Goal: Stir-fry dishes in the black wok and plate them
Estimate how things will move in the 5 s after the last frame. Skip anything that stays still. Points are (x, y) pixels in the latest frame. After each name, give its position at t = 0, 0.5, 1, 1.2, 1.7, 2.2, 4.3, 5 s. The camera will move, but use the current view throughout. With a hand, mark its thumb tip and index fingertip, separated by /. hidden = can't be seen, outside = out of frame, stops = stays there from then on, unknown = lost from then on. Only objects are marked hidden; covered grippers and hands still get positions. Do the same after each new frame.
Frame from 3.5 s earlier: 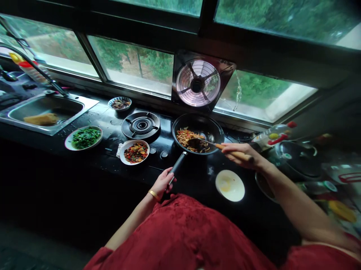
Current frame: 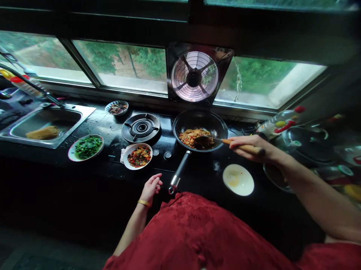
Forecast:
metal spatula with wooden handle: (223, 140) (230, 127) (224, 125) (213, 139) (213, 144) (213, 144) (213, 144) (245, 127)
dark sauce bottle with yellow cap and label: (261, 135) (261, 135) (261, 135) (261, 135) (267, 134) (255, 125) (264, 135) (256, 137)
left hand: (161, 178)/(161, 175) (159, 178)/(159, 175) (159, 179)/(159, 176) (161, 180)/(160, 176) (168, 186)/(165, 183) (168, 208)/(164, 206) (171, 203)/(168, 201) (180, 173)/(181, 172)
right hand: (240, 153)/(235, 151) (232, 130)/(231, 129) (226, 132)/(223, 130) (220, 153)/(213, 149) (272, 129)/(267, 129) (238, 115)/(240, 115) (264, 131)/(273, 127) (252, 124)/(251, 123)

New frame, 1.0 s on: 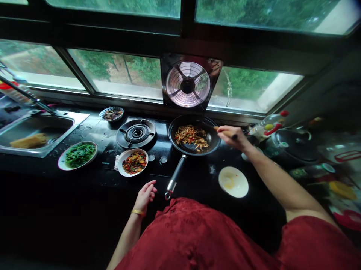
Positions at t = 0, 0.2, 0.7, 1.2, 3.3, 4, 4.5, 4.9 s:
metal spatula with wooden handle: (217, 130) (208, 143) (208, 148) (208, 148) (208, 148) (237, 131) (221, 137) (230, 133)
dark sauce bottle with yellow cap and label: (253, 135) (253, 135) (257, 137) (246, 129) (256, 138) (246, 140) stops
left hand: (155, 185)/(155, 182) (157, 186)/(156, 183) (164, 192)/(161, 190) (165, 216)/(161, 215) (168, 210)/(165, 209) (176, 179)/(177, 177) stops
right hand: (219, 136)/(216, 134) (214, 156)/(208, 153) (261, 132)/(257, 132) (230, 120)/(231, 120) (255, 135)/(262, 130) (242, 128)/(242, 127) (234, 145)/(232, 139) (233, 136)/(231, 134)

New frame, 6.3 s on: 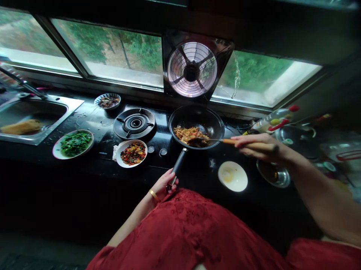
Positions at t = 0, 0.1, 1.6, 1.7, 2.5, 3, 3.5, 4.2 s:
metal spatula with wooden handle: (225, 141) (224, 135) (223, 140) (222, 133) (234, 120) (219, 135) (240, 119) (213, 119)
right hand: (248, 151)/(241, 147) (243, 143)/(239, 139) (244, 152)/(239, 147) (236, 143)/(233, 139) (245, 121)/(244, 118) (230, 138)/(226, 136) (245, 112)/(247, 111) (224, 120)/(225, 117)

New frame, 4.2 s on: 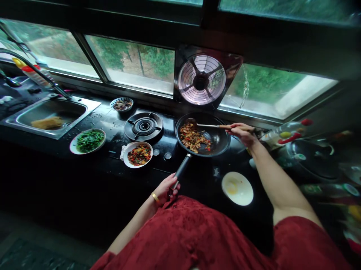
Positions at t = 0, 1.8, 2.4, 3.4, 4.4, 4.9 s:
metal spatula with wooden handle: (219, 127) hidden (227, 143) (249, 136) (245, 161) (247, 161)
left hand: (178, 177)/(180, 175) (178, 177)/(180, 174) (178, 177)/(180, 174) (171, 174)/(171, 172) (190, 143)/(187, 143) (193, 135)/(191, 136)

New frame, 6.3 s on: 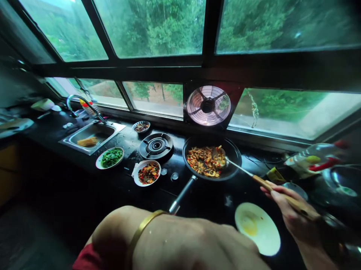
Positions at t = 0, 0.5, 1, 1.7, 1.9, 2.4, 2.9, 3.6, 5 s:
black wok: (212, 158) (212, 158) (212, 158) (212, 158) (212, 158) (209, 155) (206, 155) (206, 155) (201, 151)
metal spatula with wooden handle: (245, 172) (235, 162) (238, 178) (241, 161) (242, 157) (237, 150) (232, 183) (240, 155) (215, 189)

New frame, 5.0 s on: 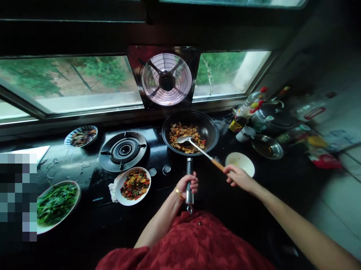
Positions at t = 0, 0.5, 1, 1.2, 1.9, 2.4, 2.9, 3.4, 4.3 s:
black wok: (190, 133) (194, 139) (216, 151) (222, 154) (233, 157) (245, 158) (253, 152) (260, 152) (264, 153)
metal spatula with wooden handle: (212, 160) (218, 166) (233, 175) (238, 179) (247, 177) (249, 154) (269, 162) (273, 169) (288, 173)
left hand: (195, 179)/(194, 176) (194, 188)/(193, 184) (212, 206)/(209, 199) (219, 209)/(216, 202) (230, 218)/(224, 211) (240, 228)/(233, 221) (238, 225)/(230, 218) (241, 222)/(232, 216) (246, 216)/(236, 211)
right hand: (226, 176)/(221, 175) (228, 192)/(223, 185) (250, 202)/(242, 190) (256, 205)/(246, 191) (264, 204)/(251, 190) (268, 175)/(260, 161) (291, 182)/(284, 168) (298, 184)/(285, 173) (316, 187)/(298, 175)

